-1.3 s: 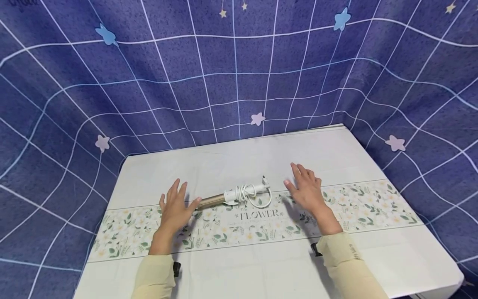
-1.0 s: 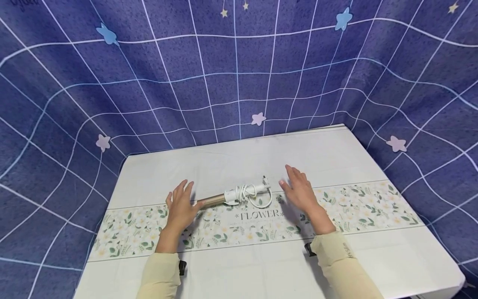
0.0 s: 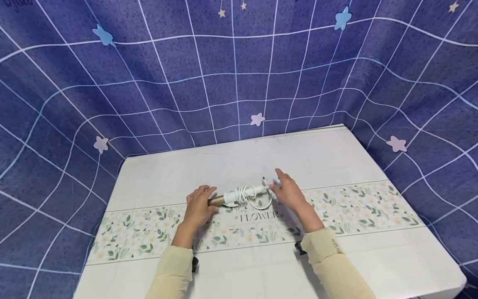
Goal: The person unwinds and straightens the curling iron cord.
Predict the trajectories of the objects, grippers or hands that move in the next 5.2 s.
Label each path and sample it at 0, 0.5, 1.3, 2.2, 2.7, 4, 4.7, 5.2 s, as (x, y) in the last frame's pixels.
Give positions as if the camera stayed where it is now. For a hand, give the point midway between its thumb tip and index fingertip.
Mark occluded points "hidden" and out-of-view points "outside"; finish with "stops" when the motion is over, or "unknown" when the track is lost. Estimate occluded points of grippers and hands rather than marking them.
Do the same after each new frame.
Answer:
white and gold curling iron with cord: (230, 198) (230, 197) (230, 198) (228, 196) (228, 193) (230, 190) (231, 190) (228, 187)
right hand: (269, 176) (266, 179) (266, 180) (263, 180) (263, 178) (261, 169) (259, 172) (263, 176)

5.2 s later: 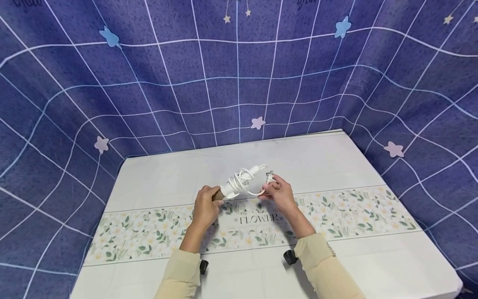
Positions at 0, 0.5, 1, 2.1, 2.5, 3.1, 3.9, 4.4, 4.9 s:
white and gold curling iron with cord: (229, 189) (229, 193) (227, 198) (218, 195) stops
left hand: (216, 194) (216, 197) (213, 202) (205, 200) stops
right hand: (263, 179) (274, 174) (289, 168) (295, 173) (297, 176) (297, 178) (295, 178) (283, 174) (264, 177)

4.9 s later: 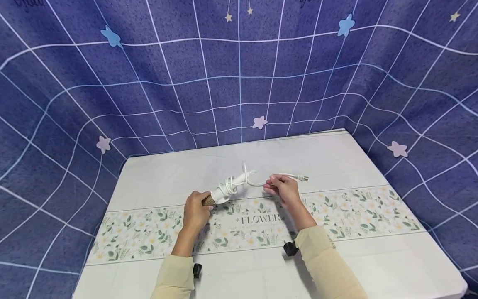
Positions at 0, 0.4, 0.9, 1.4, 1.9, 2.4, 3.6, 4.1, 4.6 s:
white and gold curling iron with cord: (220, 193) (220, 193) (223, 192) (223, 192) (222, 193) (223, 193) (216, 195) (212, 197) (213, 200)
right hand: (266, 177) (253, 177) (246, 178) (244, 179) (251, 175) (262, 170) (278, 164) (287, 162) (293, 160)

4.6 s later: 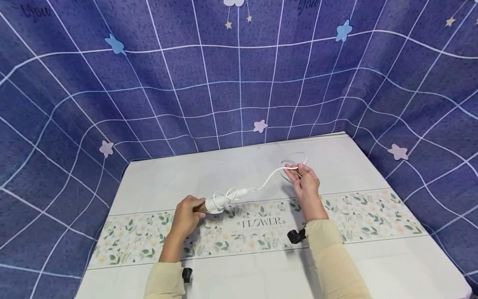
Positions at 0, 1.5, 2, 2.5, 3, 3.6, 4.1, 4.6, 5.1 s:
white and gold curling iron with cord: (214, 203) (196, 200) (192, 198) (190, 199) (190, 198) (189, 198) (190, 197) (191, 197) (193, 194)
left hand: (200, 206) (181, 208) (177, 205) (176, 206) (176, 206) (176, 205) (177, 205) (176, 204) (180, 202)
right hand: (293, 163) (299, 165) (293, 168) (289, 171) (288, 174) (287, 176) (285, 170) (274, 171) (255, 179)

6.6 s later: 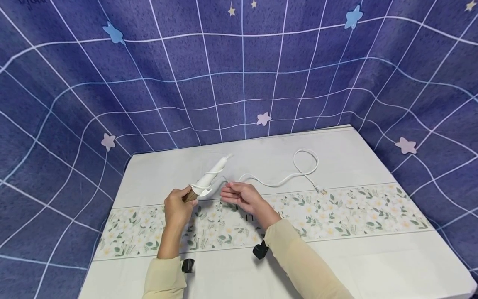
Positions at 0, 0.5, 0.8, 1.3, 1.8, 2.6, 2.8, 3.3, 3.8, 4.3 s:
white and gold curling iron with cord: (201, 185) (204, 186) (207, 188) (207, 196) (194, 199) (187, 207) (185, 209) (175, 208) (167, 208) (156, 209)
left hand: (188, 194) (191, 194) (193, 196) (192, 203) (180, 206) (173, 212) (171, 213) (161, 216) (154, 218) (145, 221)
right hand: (224, 184) (218, 182) (218, 180) (228, 170) (246, 160) (256, 156) (259, 153) (267, 148) (272, 151) (274, 153)

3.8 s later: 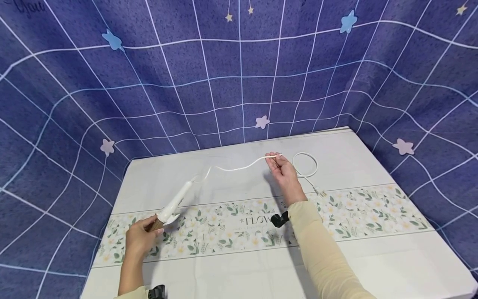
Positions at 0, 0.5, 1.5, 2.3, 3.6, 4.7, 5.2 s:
white and gold curling iron with cord: (167, 212) (156, 213) (144, 212) (139, 213) (130, 215) (129, 218) (132, 219)
left hand: (153, 222) (145, 225) (134, 226) (131, 227) (122, 231) (117, 233) (118, 233)
right hand: (271, 154) (273, 156) (269, 163) (264, 171) (283, 163) (295, 165) (301, 165)

